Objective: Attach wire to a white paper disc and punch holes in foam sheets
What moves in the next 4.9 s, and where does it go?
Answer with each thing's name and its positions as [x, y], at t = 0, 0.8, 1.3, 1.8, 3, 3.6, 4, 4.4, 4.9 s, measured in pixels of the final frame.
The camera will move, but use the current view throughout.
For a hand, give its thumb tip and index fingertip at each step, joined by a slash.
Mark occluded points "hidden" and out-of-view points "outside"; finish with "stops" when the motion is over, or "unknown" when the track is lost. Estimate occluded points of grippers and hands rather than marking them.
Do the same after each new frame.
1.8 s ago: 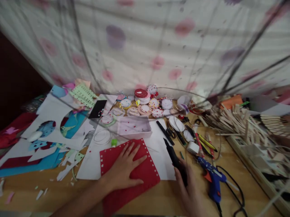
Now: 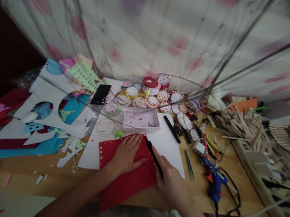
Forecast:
red foam sheet: [128, 171] [127, 169] [126, 168] [125, 169] [127, 182] [125, 176] [119, 156] [114, 181] [112, 173]
black utility knife: [155, 159] [165, 185] [178, 192] [194, 199] [177, 157] stops
left hand: [145, 159]/[144, 137] [145, 158]/[144, 137] [147, 163]/[144, 137] [146, 169]/[143, 138] [144, 154]/[135, 159] [146, 144]/[148, 150] [147, 136]/[150, 140] [141, 146]/[142, 151] [128, 134]/[129, 137]
right hand: [159, 165]/[154, 144] [170, 195]/[164, 172] unknown

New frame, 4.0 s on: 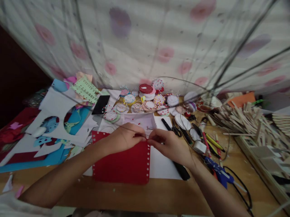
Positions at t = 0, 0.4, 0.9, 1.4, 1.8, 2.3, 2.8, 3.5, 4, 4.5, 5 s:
red foam sheet: [121, 162] [117, 184] [114, 177] [115, 176] [134, 178] [131, 173] [128, 159] [124, 160] [122, 155] stops
black utility knife: [181, 170] [181, 170] [181, 170] [181, 170] [181, 170] [181, 170] [181, 170] [171, 152] [189, 158] [156, 161] [152, 161]
small red foam scrap: hidden hidden hidden [154, 180] [131, 161] [108, 143] [77, 131] stops
left hand: [143, 138]/[147, 142] [138, 149]/[140, 154] [127, 138]/[128, 142] [124, 138]/[126, 141] [138, 143]/[141, 138] [102, 143]/[103, 142] [127, 162]/[133, 147] [144, 159]/[141, 140] [142, 156]/[140, 136] stops
right hand: [149, 141]/[149, 144] [143, 152]/[141, 156] [146, 171]/[140, 173] [161, 174]/[159, 177] [155, 161]/[155, 160] [148, 168]/[141, 158] [138, 167]/[135, 150] [175, 160]/[171, 149] [187, 163]/[183, 157] [149, 152]/[150, 147] [147, 152]/[145, 145]

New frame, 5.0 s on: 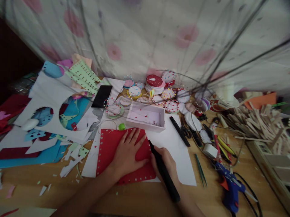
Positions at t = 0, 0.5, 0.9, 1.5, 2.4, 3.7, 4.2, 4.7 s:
red foam sheet: [125, 156] [125, 155] [124, 155] [125, 155] [130, 184] [135, 164] [134, 158] [138, 156]
black utility knife: [164, 172] [166, 182] [167, 193] [170, 212] [184, 168] stops
right hand: [154, 155]/[153, 148] [155, 162]/[151, 155] [157, 174]/[152, 167] [166, 200]/[160, 191] [165, 181]/[160, 168] [157, 177]/[155, 169] [153, 173]/[152, 175] [165, 191]/[163, 196]

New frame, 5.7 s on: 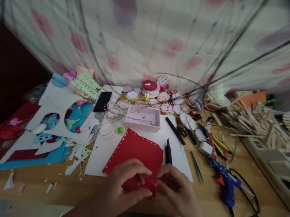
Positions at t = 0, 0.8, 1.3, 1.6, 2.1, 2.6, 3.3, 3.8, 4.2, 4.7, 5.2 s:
red foam sheet: [135, 158] [135, 164] [135, 164] [135, 164] [173, 172] [174, 176] hidden hidden [132, 171] [142, 177] [134, 171]
black utility knife: [169, 156] [168, 163] [181, 157] [188, 158] stops
shallow white box: [142, 118] [142, 118] [142, 118] [142, 118] [148, 121] [143, 154] [150, 139] stops
small green hole punch: [121, 130] [121, 130] [121, 130] [121, 130] [121, 130] [121, 130] [117, 130] [141, 127] [151, 145] [141, 152] [133, 137]
perforated red foam strip: [153, 182] hidden hidden [52, 127] stops
right hand: [156, 179]/[157, 180] [167, 166]/[166, 163] [180, 164]/[183, 158] [180, 168]/[182, 176] [199, 182]/[195, 176] [180, 159]/[176, 157] [114, 131]/[119, 128] [142, 127]/[137, 122] [153, 151]/[148, 142] [144, 155]/[142, 138] [143, 147]/[142, 148]

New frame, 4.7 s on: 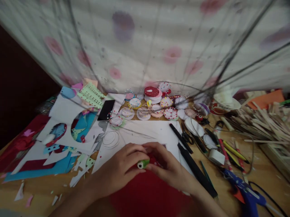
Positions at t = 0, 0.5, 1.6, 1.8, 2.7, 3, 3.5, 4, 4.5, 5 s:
red foam sheet: [145, 193] [137, 186] [138, 185] [139, 185] [140, 185] [143, 187] [144, 186] [147, 188] [151, 190] [153, 191]
small green hole punch: [143, 164] [135, 148] [135, 151] [135, 152] [138, 152] [139, 155] [139, 154] [141, 156] [144, 156] [145, 155]
left hand: [142, 168]/[152, 162] [138, 144]/[138, 145] [142, 158]/[135, 149] [142, 159]/[135, 151] [142, 153]/[143, 146] [142, 157]/[145, 150] [143, 161]/[144, 152] [146, 163]/[147, 155] [147, 161]/[149, 154] [146, 162]/[152, 156]
right hand: [147, 168]/[144, 149] [146, 158]/[146, 159] [145, 155]/[142, 155] [145, 154]/[142, 156] [149, 158]/[149, 168] [150, 160]/[147, 165] [150, 159]/[146, 164] [153, 160]/[148, 164] [151, 161]/[149, 157] [142, 163]/[141, 153]

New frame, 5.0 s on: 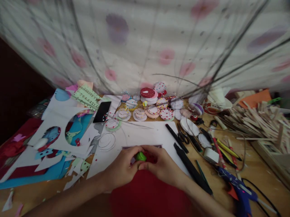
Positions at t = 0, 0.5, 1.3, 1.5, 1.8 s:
left hand: [142, 163]/[148, 158] [141, 168]/[145, 158] [139, 164]/[142, 155] [142, 169]/[143, 155] [142, 169]/[143, 157]
right hand: [137, 165]/[136, 155] [154, 165]/[156, 173] [153, 161]/[157, 170] [152, 161]/[151, 169] [152, 161]/[152, 169]

